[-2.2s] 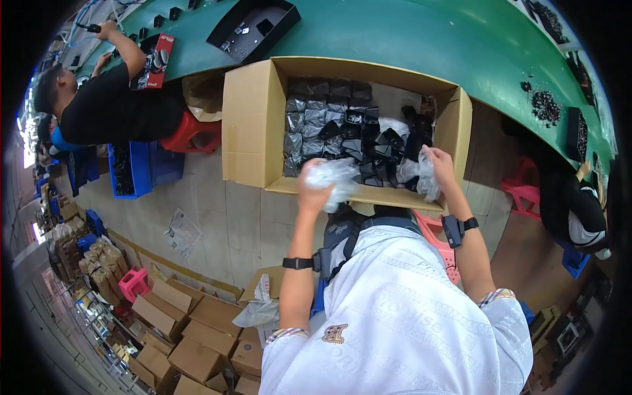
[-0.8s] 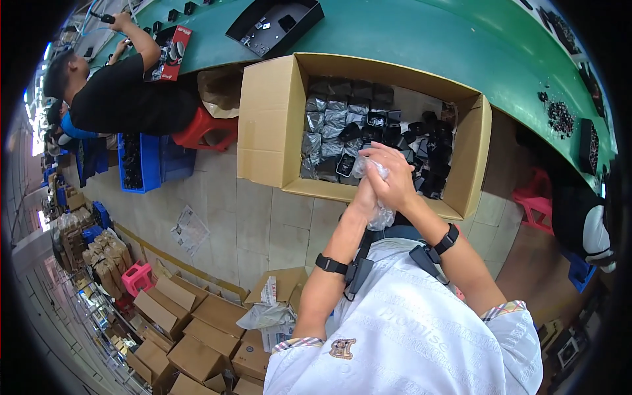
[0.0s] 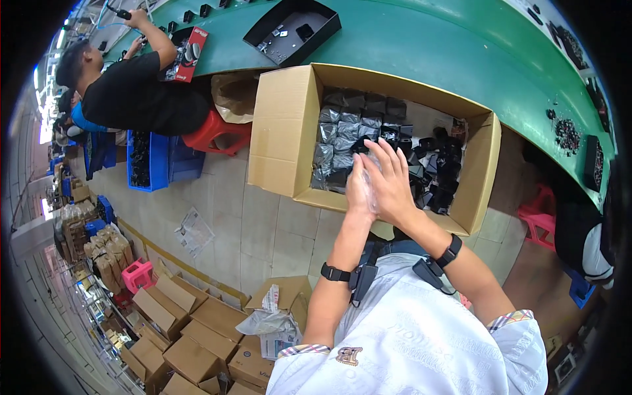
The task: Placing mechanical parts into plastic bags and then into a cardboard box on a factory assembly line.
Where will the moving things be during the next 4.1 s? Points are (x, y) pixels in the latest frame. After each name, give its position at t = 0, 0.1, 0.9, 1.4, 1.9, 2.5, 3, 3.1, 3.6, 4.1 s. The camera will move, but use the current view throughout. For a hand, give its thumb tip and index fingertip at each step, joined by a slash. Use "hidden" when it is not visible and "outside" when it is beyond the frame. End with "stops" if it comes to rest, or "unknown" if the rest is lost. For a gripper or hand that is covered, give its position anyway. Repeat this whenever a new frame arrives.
crumpled wad of clear plastic bags: (369, 193) (367, 195) (326, 188) stops
bunch of clear plastic bags: hidden hidden hidden hidden hidden (380, 191) (380, 191) (380, 191) (380, 190) (397, 170)
pile of black plastic parts: (427, 166) (427, 166) (396, 161) (414, 160) (417, 139) (408, 159) (414, 156) stops
left hand: (350, 158)/(368, 151) (356, 164)/(371, 159) (317, 179)/(316, 172) (316, 177)/(316, 172) stops
right hand: (369, 180)/(364, 157) (372, 192)/(362, 167) (339, 194)/(328, 183) (416, 179)/(411, 171) (359, 155)/(346, 141) (401, 187)/(400, 182) (409, 190)/(410, 184) (398, 187)/(402, 180) (384, 186)/(392, 192) (425, 158)/(420, 161)

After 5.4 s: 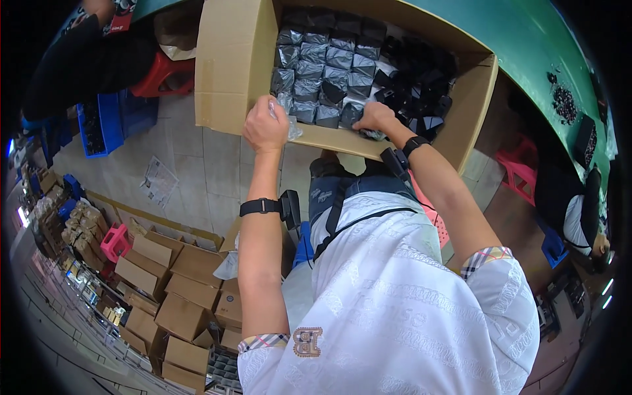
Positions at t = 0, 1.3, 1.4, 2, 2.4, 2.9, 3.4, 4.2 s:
crumpled wad of clear plastic bags: (286, 117) (282, 121) (284, 120) (287, 117) (285, 116) (287, 114) (291, 96) (291, 100)
bunch of clear plastic bags: (361, 113) (394, 98) (397, 98) (408, 79) (369, 99) (361, 93) (389, 97) (431, 58)
left hand: (274, 102)/(273, 99) (273, 103)/(271, 100) (273, 103)/(271, 100) (275, 103)/(273, 101) (273, 103)/(271, 101) (282, 106)/(276, 106) (286, 95)/(278, 96) (287, 93)/(280, 92)
right hand: (356, 129)/(369, 119) (403, 87)/(407, 93) (403, 85)/(407, 90) (424, 65)/(418, 55) (369, 86)/(378, 86) (365, 79)/(370, 80) (390, 83)/(388, 87) (428, 45)/(424, 40)

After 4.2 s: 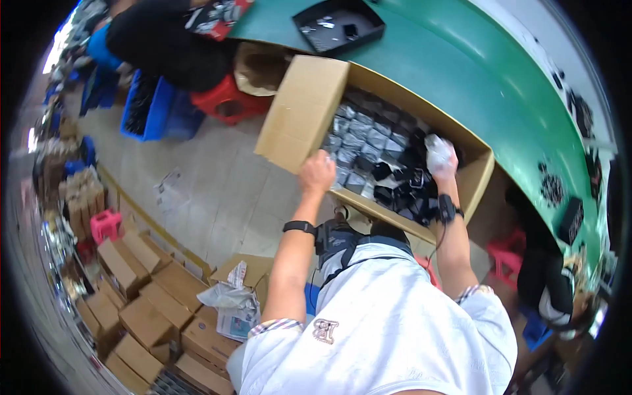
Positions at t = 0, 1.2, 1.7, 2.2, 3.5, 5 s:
crumpled wad of clear plastic bags: (331, 168) (326, 174) (322, 179) (326, 182) (315, 180) (317, 183)
bunch of clear plastic bags: (437, 155) (382, 167) (395, 180) (391, 169) (420, 150) (390, 141)
left hand: (330, 162)/(325, 160) (325, 166)/(319, 165) (319, 168)/(316, 165) (322, 168)/(318, 167) (315, 166)/(310, 165) (313, 170)/(311, 168)
right hand: (437, 145)/(435, 140) (394, 154)/(398, 159) (401, 158)/(399, 161) (398, 155)/(398, 152) (424, 159)/(427, 157) (410, 131)/(410, 132)

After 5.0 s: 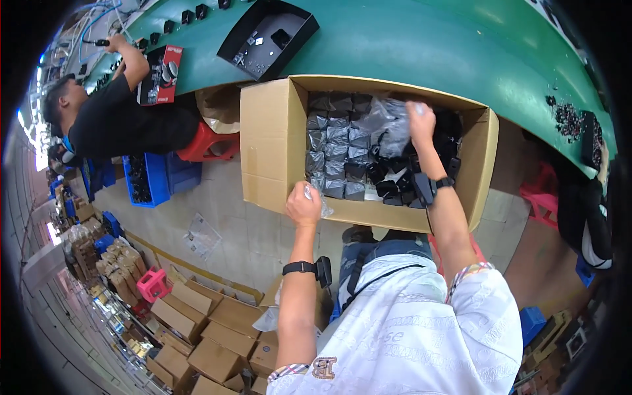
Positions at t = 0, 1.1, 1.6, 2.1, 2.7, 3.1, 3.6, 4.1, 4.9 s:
crumpled wad of clear plastic bags: (318, 199) (328, 193) (330, 181) (327, 174) (363, 154) (316, 166) (310, 165) (325, 200) (331, 194)
bunch of clear plastic bags: (389, 122) (399, 142) (406, 161) (387, 156) (371, 160) hidden hidden hidden hidden
left hand: (310, 187)/(307, 185) (320, 179)/(316, 177) (326, 176)/(320, 176) (327, 172)/(320, 171) (346, 141)/(359, 133) (314, 140)/(324, 125) (302, 151)/(322, 139) (308, 170)/(325, 179) (328, 180)/(337, 175)
right hand: (407, 105)/(408, 105) (398, 131)/(398, 133) (390, 136)/(394, 132) (381, 137)/(383, 132) (358, 123)/(354, 115) (295, 196)/(288, 174) (304, 164)/(296, 154) (317, 190)/(313, 178) (330, 197)/(321, 172)

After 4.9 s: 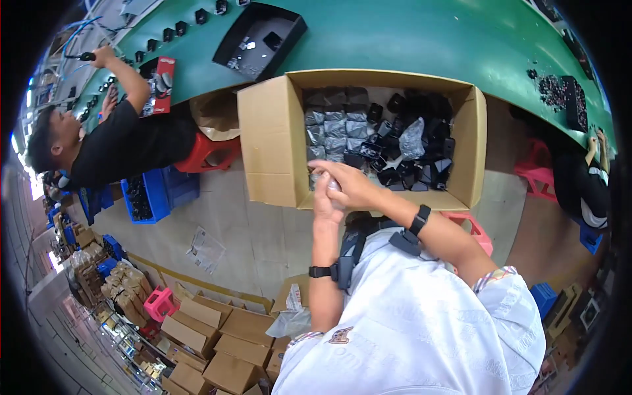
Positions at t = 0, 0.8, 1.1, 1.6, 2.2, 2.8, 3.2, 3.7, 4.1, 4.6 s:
crumpled wad of clear plastic bags: (331, 185) (335, 198) (352, 200) (321, 189) (322, 185) stops
single clear plastic bag: (412, 139) (413, 145) (362, 197) hidden hidden hidden hidden hidden hidden hidden
bunch of clear plastic bags: hidden hidden hidden (355, 181) (357, 178) (397, 140) (368, 178) (366, 181) (402, 157) (379, 168)
left hand: (326, 171)/(333, 167) (342, 186)/(340, 165) (356, 186)/(352, 168) (323, 185)/(317, 180) stops
right hand: (331, 187)/(319, 164) (412, 150)/(413, 144) (360, 189)/(355, 183) (357, 174)/(366, 172) (366, 169)/(369, 173) (411, 142)/(409, 143) (369, 177)/(371, 175) (370, 174)/(369, 175) (408, 141)/(407, 146) (367, 159)/(370, 152)

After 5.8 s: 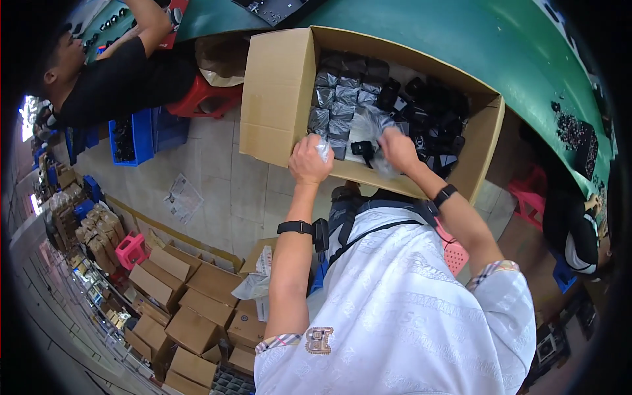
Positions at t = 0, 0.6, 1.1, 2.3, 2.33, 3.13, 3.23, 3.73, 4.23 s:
bunch of clear plastic bags: (381, 143) (386, 135) (381, 137) (386, 119) (387, 120) (401, 98) (403, 100) (452, 110) (374, 118)
right hand: (382, 136)/(388, 137) (372, 113)/(374, 115) (380, 114)/(381, 115) (386, 96)/(389, 96) (385, 99)/(389, 98) (390, 81)/(392, 79) (393, 82)/(394, 81) (463, 94)/(460, 99) (388, 100)/(388, 98)

